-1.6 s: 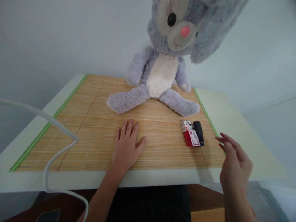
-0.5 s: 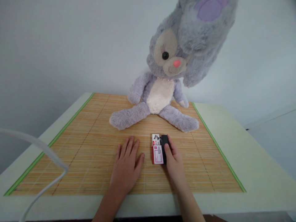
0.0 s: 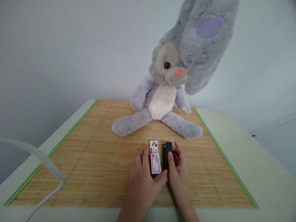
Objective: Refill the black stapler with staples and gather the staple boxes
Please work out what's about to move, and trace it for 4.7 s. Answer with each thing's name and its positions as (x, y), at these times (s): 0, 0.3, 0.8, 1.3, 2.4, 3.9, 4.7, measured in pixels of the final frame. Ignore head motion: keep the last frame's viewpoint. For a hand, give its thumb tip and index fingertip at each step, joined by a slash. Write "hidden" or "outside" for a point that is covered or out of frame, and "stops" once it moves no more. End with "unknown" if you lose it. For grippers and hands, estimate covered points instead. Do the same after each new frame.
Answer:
black stapler: (167, 155) (169, 157) (167, 157) (167, 158) (161, 162) (168, 163) (168, 163)
red-bordered staple box: (155, 163) (147, 160) (130, 146) (122, 168) (124, 158) stops
red-bordered staple box: hidden hidden (134, 147) (130, 142) stops
white staple box with red logo: hidden (150, 162) (150, 162) (150, 162) (156, 182) stops
left hand: (160, 169)/(150, 146) (148, 166)/(146, 153) (131, 149)/(130, 143) (126, 170)/(122, 160) (154, 192)/(155, 169) (143, 189)/(145, 172) (146, 192)/(153, 177)
right hand: (171, 153)/(176, 144) (172, 154)/(177, 145) (171, 154)/(175, 145) (171, 153)/(175, 145) (169, 168)/(165, 158) (208, 168)/(209, 161) (170, 178)/(166, 187)

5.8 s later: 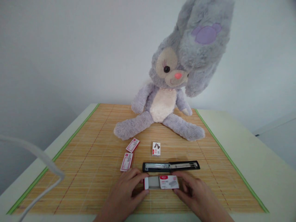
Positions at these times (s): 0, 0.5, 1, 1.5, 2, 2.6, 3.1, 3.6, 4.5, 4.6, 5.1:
white staple box with red logo: (166, 182) (157, 182) (156, 183) (152, 183) (150, 184) (150, 184) (152, 183) (165, 185) (160, 185) (159, 185) (162, 185)
strip of silver staples: hidden (164, 182) (153, 166) (149, 164) (152, 165) hidden hidden hidden hidden hidden hidden
left hand: (146, 189)/(150, 177) (145, 189)/(150, 177) (144, 188)/(147, 173) (146, 190)/(147, 168) (145, 190)/(147, 170) (147, 191)/(148, 178) (148, 191)/(148, 180) (148, 194)/(150, 181) (152, 194)/(152, 185) (153, 193)/(153, 184) (151, 195)/(150, 189)
right hand: (177, 190)/(172, 177) (165, 185)/(160, 184) (162, 174)/(159, 168) (153, 168)/(153, 165) (151, 167)/(148, 168) (156, 185)/(152, 188) (159, 184)/(153, 184) (175, 192)/(168, 180) (167, 193)/(163, 190) (167, 193)/(162, 190) (170, 193)/(164, 182)

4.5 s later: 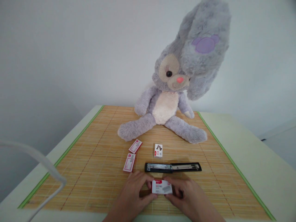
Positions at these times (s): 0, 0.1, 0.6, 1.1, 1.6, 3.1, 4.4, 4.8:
black stapler: (173, 167) (173, 167) (173, 167) (173, 167) (173, 167) (164, 167) (176, 164) (177, 164)
red-bordered staple box: (129, 163) (129, 163) (129, 163) (129, 163) (129, 163) hidden hidden (139, 165)
red-bordered staple box: (135, 146) (135, 146) (135, 146) (135, 146) (135, 146) (135, 146) (137, 147) (142, 153)
left hand: (154, 195)/(154, 186) (154, 195)/(155, 185) (153, 196)/(152, 190) (155, 195)/(154, 191) (152, 184)/(155, 186) (148, 173)/(151, 164) (137, 160)/(140, 147) (146, 172)/(145, 154)
right hand: (169, 194)/(165, 191) (169, 194)/(164, 191) (172, 195)/(166, 184) (170, 195)/(165, 189) (170, 196)/(164, 182) (173, 164)/(171, 157) (179, 167)/(178, 158) (179, 167)/(178, 158)

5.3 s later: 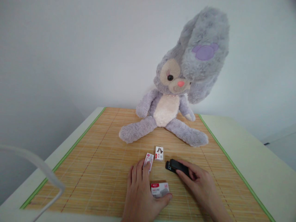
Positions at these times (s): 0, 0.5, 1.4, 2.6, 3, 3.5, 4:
red-bordered staple box: (148, 162) (150, 163) (147, 162) (140, 160) (138, 159) (138, 159) (119, 153)
white staple box with red logo: (160, 189) (157, 181) (152, 177) (143, 176) (143, 177) (143, 177) (121, 168)
left hand: (163, 192)/(152, 160) (157, 177)/(152, 161) (154, 174)/(150, 165) (147, 171)/(144, 166) (145, 174)/(144, 166) (145, 173)/(142, 167) (126, 164)/(122, 157)

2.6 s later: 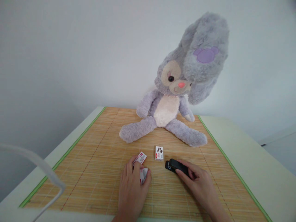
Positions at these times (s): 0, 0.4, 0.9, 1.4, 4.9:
black stapler: (177, 166) (177, 167) (177, 167) (177, 166) (114, 170)
red-bordered staple box: (140, 159) (139, 159) (138, 158) (120, 152) (104, 153)
white staple box with red logo: (143, 175) (143, 177) (143, 176) (121, 167) (104, 175)
small white box with black picture: (159, 152) (159, 152) (159, 152) (159, 152) (111, 154)
left hand: (147, 170)/(145, 165) (145, 174)/(144, 166) (145, 172)/(143, 166) (126, 163)/(122, 156) (109, 160)/(109, 151)
right hand: (179, 170)/(179, 160) (179, 170)/(179, 160) (179, 170)/(179, 161) (179, 169)/(179, 161) (112, 181)/(115, 171)

